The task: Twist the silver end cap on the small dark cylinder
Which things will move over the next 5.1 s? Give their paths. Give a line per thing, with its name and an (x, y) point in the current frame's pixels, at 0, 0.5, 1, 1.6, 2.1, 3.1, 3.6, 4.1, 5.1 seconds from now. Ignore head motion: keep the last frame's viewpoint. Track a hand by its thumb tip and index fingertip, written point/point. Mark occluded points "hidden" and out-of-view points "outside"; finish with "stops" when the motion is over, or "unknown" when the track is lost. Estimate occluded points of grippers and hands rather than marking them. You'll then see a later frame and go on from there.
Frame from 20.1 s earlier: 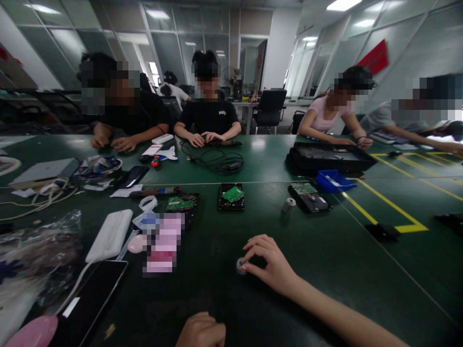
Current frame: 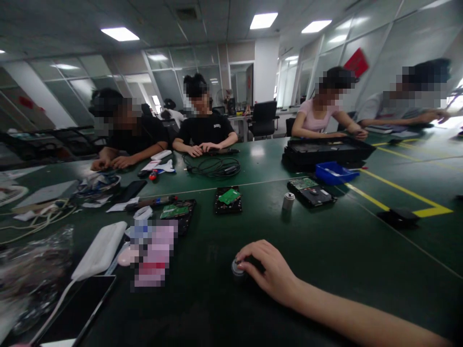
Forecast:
right hand: (241, 266)/(239, 263) (246, 265)/(241, 264) (247, 270)/(235, 262) (241, 291)/(233, 263) stops

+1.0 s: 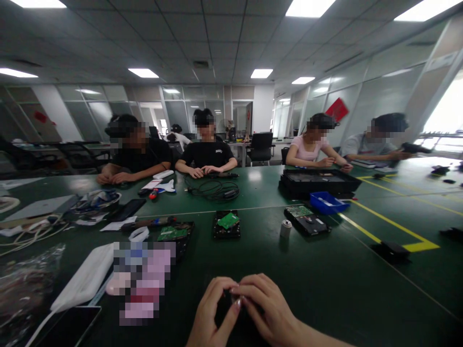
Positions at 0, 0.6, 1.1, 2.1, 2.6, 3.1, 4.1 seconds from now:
left hand: (237, 302)/(240, 294) (238, 296)/(239, 296) (224, 283)/(226, 279) (232, 294)/(237, 291) (236, 299)/(242, 287) (237, 298)/(234, 292) (238, 294)/(243, 294)
right hand: (246, 302)/(234, 292) (239, 329)/(231, 295) stops

